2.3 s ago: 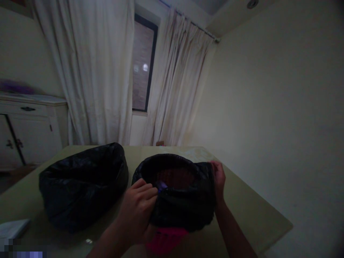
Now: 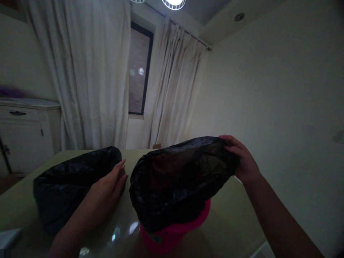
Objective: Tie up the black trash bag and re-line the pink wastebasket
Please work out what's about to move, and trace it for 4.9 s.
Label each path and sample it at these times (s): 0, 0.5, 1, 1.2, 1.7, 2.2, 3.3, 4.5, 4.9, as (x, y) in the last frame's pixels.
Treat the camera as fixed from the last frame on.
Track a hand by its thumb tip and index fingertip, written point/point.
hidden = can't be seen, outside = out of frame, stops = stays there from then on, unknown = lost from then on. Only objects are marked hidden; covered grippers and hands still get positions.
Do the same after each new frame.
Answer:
black trash bag: (177, 181) (174, 176) (172, 178) (172, 184) (170, 192) (171, 192) (176, 195) (165, 202) (168, 202)
left hand: (128, 174)/(129, 163) (121, 162)/(119, 152) (121, 171)/(120, 167) (132, 189)/(135, 186) (149, 202)/(132, 152) (123, 163)/(130, 179) (146, 178)/(148, 168) (146, 176)/(145, 174) (145, 180)/(143, 183)
right hand: (222, 147)/(219, 138) (221, 145)/(219, 136) (211, 152)/(214, 137) (162, 215)/(163, 153) (155, 173)/(147, 173) (184, 164)/(186, 162) (187, 179)/(169, 171) (146, 208)/(147, 146) (147, 167)/(147, 181)

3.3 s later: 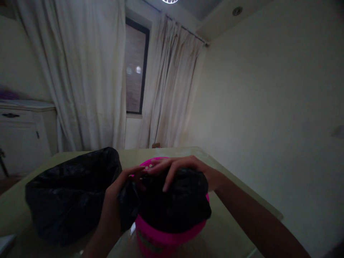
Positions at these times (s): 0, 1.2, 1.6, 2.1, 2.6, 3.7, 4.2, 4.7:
black trash bag: (172, 199) (161, 205) (164, 205) (168, 206) (168, 208) (166, 188) (162, 205) (187, 200)
left hand: (141, 181)/(143, 170) (140, 179)/(140, 177) (140, 183)/(138, 186) (138, 184)/(143, 180) (141, 178)/(141, 180) (109, 167)/(108, 177) (131, 177)/(130, 163) (123, 179)/(126, 173)
right hand: (182, 183)/(164, 173) (141, 212)/(141, 147) (142, 169)/(143, 183) (148, 178)/(151, 189) (141, 219)/(145, 198) (189, 156)/(191, 169) (165, 201)/(156, 179) unknown

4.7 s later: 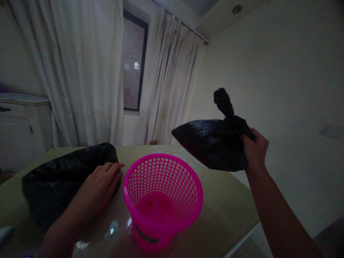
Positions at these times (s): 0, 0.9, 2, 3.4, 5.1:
black trash bag: (185, 194) (210, 193) (208, 194) (217, 202) (217, 202)
black trash bag: (64, 183) (64, 183) (64, 183) (64, 183) (122, 143)
left hand: (121, 172)/(124, 167) (97, 213)/(100, 192) outside unknown

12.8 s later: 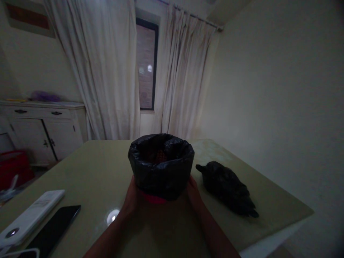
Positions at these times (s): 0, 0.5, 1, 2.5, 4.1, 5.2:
black trash bag: (227, 186) (227, 186) (227, 186) (227, 186) (184, 135) (169, 166)
black trash bag: (161, 166) (160, 165) (161, 165) (152, 132) (98, 168) (98, 168)
pink plastic wastebasket: (160, 195) (167, 197) (165, 201) stops
right hand: (183, 176)/(180, 172) (185, 174)/(179, 176) (192, 172)/(187, 175) (150, 75)/(148, 79) (181, 105)/(183, 97) (178, 143)/(176, 140)

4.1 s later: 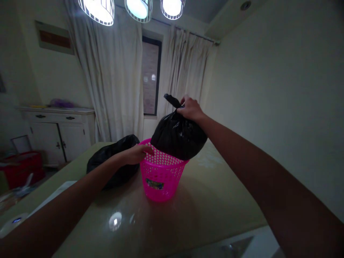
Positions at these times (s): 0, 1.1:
black trash bag: (179, 134) (167, 158)
left hand: (147, 157)/(153, 157) (154, 147)/(155, 145)
right hand: (178, 111)/(180, 105) (176, 143)/(175, 140)

